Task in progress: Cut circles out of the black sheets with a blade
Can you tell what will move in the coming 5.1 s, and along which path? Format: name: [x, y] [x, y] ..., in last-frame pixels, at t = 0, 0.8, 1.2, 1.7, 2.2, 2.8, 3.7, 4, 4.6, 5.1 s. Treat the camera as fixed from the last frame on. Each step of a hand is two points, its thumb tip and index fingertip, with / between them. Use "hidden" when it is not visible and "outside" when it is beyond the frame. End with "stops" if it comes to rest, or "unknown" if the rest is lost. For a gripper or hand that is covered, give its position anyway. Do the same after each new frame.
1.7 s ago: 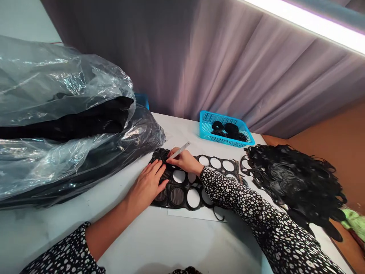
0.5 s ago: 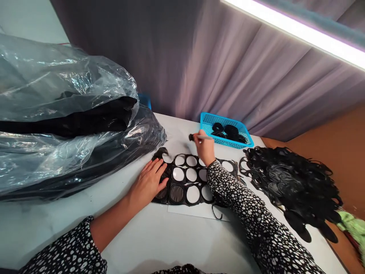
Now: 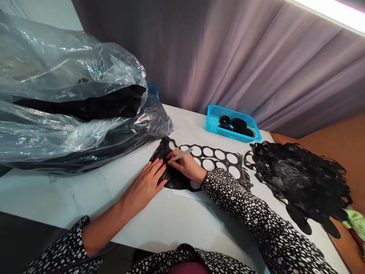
white craft knife: [181, 155] [173, 175] [208, 143] [180, 170] [178, 172] [175, 177] [196, 172] [193, 173] [209, 160] [363, 194]
bunch of black cut circles: hidden hidden [191, 142] hidden hidden hidden hidden hidden [193, 164] [325, 192]
left hand: [166, 179]/[168, 167] [164, 180]/[167, 168] [164, 179]/[167, 167] [161, 195]/[164, 185] [158, 199]/[162, 187] [157, 198]/[163, 187] [173, 200]/[177, 187] [172, 199]/[178, 188] [171, 197]/[177, 186] [200, 187]/[200, 187]
right hand: [168, 162]/[169, 164] [169, 163]/[169, 166] [200, 138]/[202, 143] [171, 169]/[171, 172] [163, 181]/[167, 182] [161, 183]/[163, 187] [180, 179]/[184, 182] [178, 180]/[182, 182] [197, 160]/[198, 166] [325, 184]/[327, 189]

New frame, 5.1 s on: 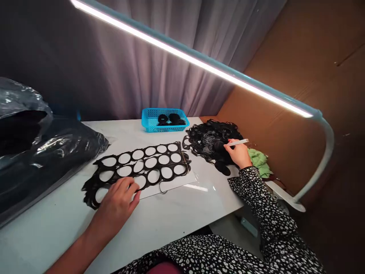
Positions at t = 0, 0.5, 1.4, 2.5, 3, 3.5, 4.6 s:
white craft knife: [238, 142] [205, 164] [198, 168] [192, 155] [190, 160] [210, 131] [184, 148]
left hand: [138, 193]/[141, 192] [179, 172]/[178, 175] [178, 188]/[183, 178] [179, 179]/[178, 166] [178, 180]/[180, 168] [178, 182]/[183, 174] [173, 165]/[173, 156]
right hand: [224, 145]/[226, 147] [191, 169]/[194, 172] [185, 173]/[189, 176] [179, 161]/[183, 162] [179, 163]/[180, 165] [197, 133]/[199, 136] [174, 153]/[176, 155]

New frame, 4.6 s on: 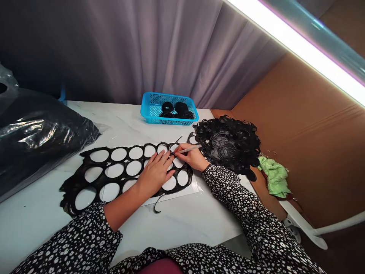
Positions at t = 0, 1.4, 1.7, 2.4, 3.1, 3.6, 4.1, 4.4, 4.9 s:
white craft knife: [189, 149] [177, 148] [176, 149] [219, 126] [182, 161] [174, 183] [189, 154] [210, 143] [179, 164]
left hand: [173, 168]/[174, 157] [161, 172]/[160, 159] [161, 172]/[161, 160] [158, 168]/[160, 158] [160, 188]/[163, 172] stops
right hand: [176, 154]/[178, 157] [162, 155]/[166, 156] [161, 155]/[165, 158] [201, 124]/[205, 128] [163, 169]/[169, 171] [163, 172]/[164, 175] [169, 161]/[175, 163] [185, 140]/[191, 144] [164, 170]/[167, 172]

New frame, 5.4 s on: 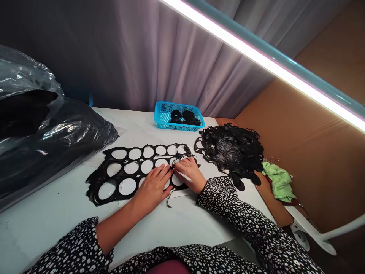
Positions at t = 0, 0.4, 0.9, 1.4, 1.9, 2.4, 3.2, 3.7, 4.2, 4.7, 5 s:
white craft knife: [183, 175] [194, 158] [189, 164] [188, 166] [201, 150] [197, 149] [220, 143] [233, 175] [230, 174] [225, 172] [231, 168]
bunch of thin black rings: hidden hidden hidden hidden [185, 155] [182, 158] [203, 147] [208, 181] [205, 183] [201, 180] [209, 167]
left hand: [171, 184]/[173, 171] [170, 184]/[173, 171] [170, 184]/[174, 170] [171, 184]/[174, 171] [170, 184]/[174, 171] [170, 183]/[174, 170] [173, 177]/[176, 164] [200, 188]/[200, 168] [200, 189]/[201, 171] [196, 182]/[199, 175] [174, 188]/[177, 174]
right hand: [175, 168]/[177, 171] [180, 161]/[185, 164] [175, 168]/[180, 171] [181, 160]/[181, 163] [183, 153]/[189, 156] [183, 156]/[187, 157] [204, 143]/[208, 146] [226, 189]/[223, 189] [223, 183]/[219, 185] [215, 177]/[213, 181] [210, 163]/[211, 168]

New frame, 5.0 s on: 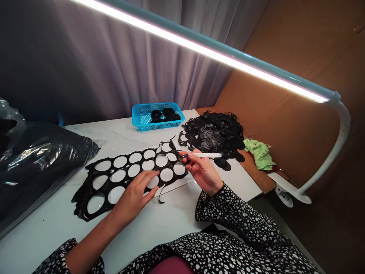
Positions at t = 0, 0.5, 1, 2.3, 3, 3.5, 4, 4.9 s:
white craft knife: [205, 155] [179, 173] [179, 174] [166, 183] [166, 189] [191, 148] [162, 162] [169, 154]
bunch of thin black rings: [186, 159] hidden hidden hidden hidden [177, 151] hidden hidden
left hand: [160, 187]/[162, 173] [161, 199]/[165, 185] [161, 198]/[166, 186] [146, 210]/[151, 195] [143, 208]/[150, 196] [145, 196]/[148, 181] [149, 190]/[150, 176] [146, 192]/[149, 179]
right hand: [186, 155]/[189, 159] [165, 182]/[170, 184] [165, 181]/[169, 185] [149, 191]/[157, 192] [158, 179]/[159, 183] [178, 147]/[181, 148] [147, 171]/[154, 171] [163, 151]/[164, 155]

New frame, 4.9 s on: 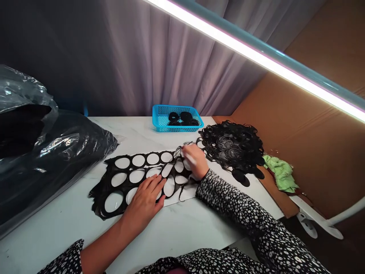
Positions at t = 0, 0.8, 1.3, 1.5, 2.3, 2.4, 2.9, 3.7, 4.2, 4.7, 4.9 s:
white craft knife: [189, 158] [184, 145] [173, 138] [176, 132] [196, 164] [199, 164] [195, 168] [202, 146] [178, 156] [173, 169] [205, 139]
bunch of thin black rings: hidden [175, 159] [164, 147] [166, 147] [187, 168] [189, 169] [187, 173] hidden hidden hidden hidden
left hand: [163, 195]/[168, 181] [176, 192]/[182, 175] [176, 195]/[182, 175] [176, 195]/[182, 175] [178, 166]/[179, 162] [180, 165]/[180, 162] [188, 172]/[182, 167] [169, 175]/[168, 163] [167, 176]/[165, 164] stops
right hand: [184, 154]/[184, 158] [175, 151]/[179, 152] [159, 142]/[158, 141] [163, 137]/[162, 136] [193, 155]/[197, 156] [196, 157]/[196, 155] [194, 162]/[189, 157] [181, 152]/[187, 154] [166, 161]/[170, 163] [170, 161]/[168, 161] [194, 138]/[194, 141]

